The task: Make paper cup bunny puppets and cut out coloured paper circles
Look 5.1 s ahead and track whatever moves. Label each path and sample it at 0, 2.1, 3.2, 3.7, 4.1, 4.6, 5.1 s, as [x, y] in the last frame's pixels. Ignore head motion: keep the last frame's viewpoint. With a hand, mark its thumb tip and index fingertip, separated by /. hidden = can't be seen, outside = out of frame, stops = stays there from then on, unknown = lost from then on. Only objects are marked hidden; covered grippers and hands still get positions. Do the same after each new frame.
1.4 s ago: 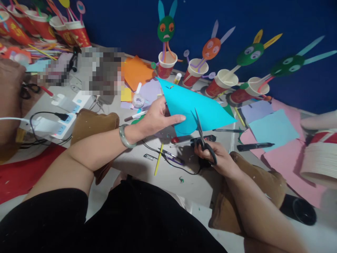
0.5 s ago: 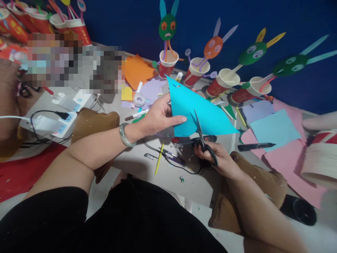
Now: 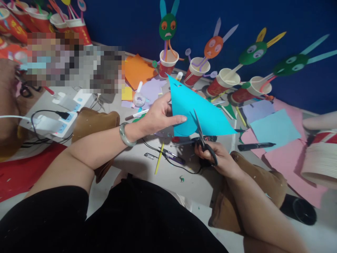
turquoise paper sheet: [196, 112] [198, 117] [198, 118] [199, 118] [200, 119] [201, 120] [198, 119]
left hand: [189, 119]/[189, 97] [190, 127]/[191, 97] [189, 128]/[194, 95] [191, 131]/[197, 98] unknown
right hand: [201, 152]/[204, 157] [197, 151]/[201, 158] [193, 153]/[197, 155] [197, 154]/[199, 155] [194, 155]/[200, 157] [197, 154]/[199, 157] [194, 155]/[202, 158]

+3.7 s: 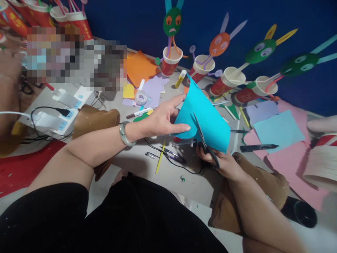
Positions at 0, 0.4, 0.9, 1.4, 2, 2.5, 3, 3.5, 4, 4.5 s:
turquoise paper sheet: [202, 118] [203, 119] [205, 120] [201, 119] [203, 119] [204, 120] [203, 120] [203, 123] [204, 124] [206, 124]

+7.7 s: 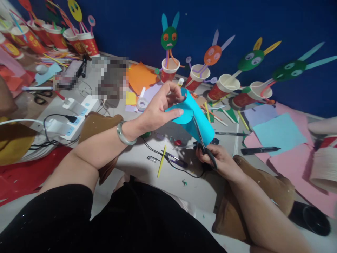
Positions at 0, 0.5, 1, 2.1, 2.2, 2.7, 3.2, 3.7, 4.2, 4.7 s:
turquoise paper sheet: [194, 117] [185, 100] [188, 110] [188, 116] [189, 118] [197, 118] [202, 118] [203, 117] stops
left hand: [185, 111]/[178, 99] [178, 106]/[186, 98] [183, 119]/[190, 103] [185, 126]/[193, 110] [185, 129]/[194, 112] [185, 136]/[197, 116] [184, 139]/[201, 116] [184, 139]/[202, 116] stops
right hand: [198, 155]/[205, 160] [213, 164]/[211, 166] [206, 161]/[207, 166] [206, 162]/[207, 168] [207, 163]/[207, 168] [207, 163]/[204, 169] [207, 162]/[204, 171] stops

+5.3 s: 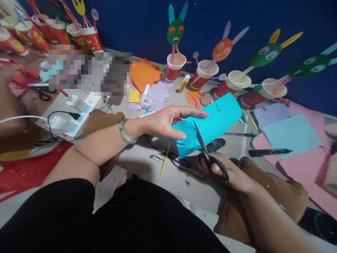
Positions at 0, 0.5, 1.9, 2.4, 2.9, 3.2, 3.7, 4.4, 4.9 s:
black-handled scissors: [205, 150] [205, 151] [204, 153] [204, 153] [203, 152] [203, 152] [202, 153] [236, 136] outside
turquoise paper sheet: [212, 123] [212, 126] [211, 129] [212, 130] [213, 131] [213, 133] [211, 135] [197, 132] outside
small rounded turquoise paper cutout: hidden hidden hidden hidden hidden hidden hidden [178, 131] [185, 116]
left hand: [187, 142]/[210, 119] [185, 143]/[210, 122] [185, 147]/[210, 127] [187, 146]/[209, 128] [185, 146]/[209, 128] [188, 147]/[209, 127] [185, 147]/[206, 129] [184, 142]/[203, 112] [188, 127]/[197, 95]
right hand: [211, 167]/[210, 173] [212, 167]/[210, 174] [211, 170]/[212, 175] [210, 169]/[212, 175] [207, 167]/[211, 173] [207, 167]/[210, 173] [206, 165]/[209, 172] [219, 134]/[243, 142] outside

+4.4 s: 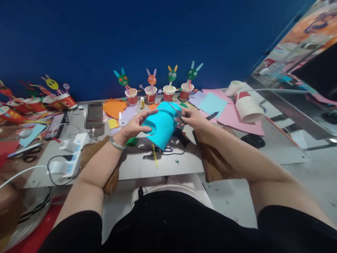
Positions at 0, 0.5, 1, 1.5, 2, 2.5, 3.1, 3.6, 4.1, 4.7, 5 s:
black-handled scissors: [180, 116] [231, 88] [233, 80] [163, 116] [163, 118] [165, 117] [163, 122] [161, 124] stops
turquoise paper sheet: [162, 124] [215, 86] [205, 97] [201, 100] stops
small rounded turquoise paper cutout: [149, 127] [150, 118] [148, 119] [152, 123] [156, 126] [157, 121] [149, 115] stops
left hand: [154, 131]/[157, 112] [153, 122]/[151, 105] [152, 121]/[150, 108] [155, 126]/[154, 113] [159, 129]/[159, 119] [162, 120]/[158, 125] [154, 114]/[149, 118] [154, 115]/[149, 119] [154, 114]/[148, 121] stops
right hand: [171, 118]/[186, 117] [221, 91]/[226, 92] [222, 83]/[223, 85] [154, 120]/[162, 124] [155, 124]/[164, 127] [156, 123]/[167, 127] [160, 128]/[161, 131] [161, 131]/[162, 136] stops

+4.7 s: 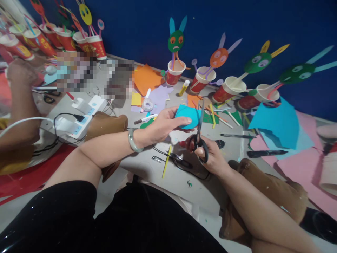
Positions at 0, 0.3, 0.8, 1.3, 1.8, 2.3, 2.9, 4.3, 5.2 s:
right hand: [195, 149]/[190, 149] [195, 149]/[189, 149] [196, 150]/[189, 149] [197, 151]/[194, 152] [197, 153]/[196, 153] [197, 154]/[196, 154] [198, 155]/[198, 155] [199, 156]/[197, 155] [198, 156]/[201, 156]

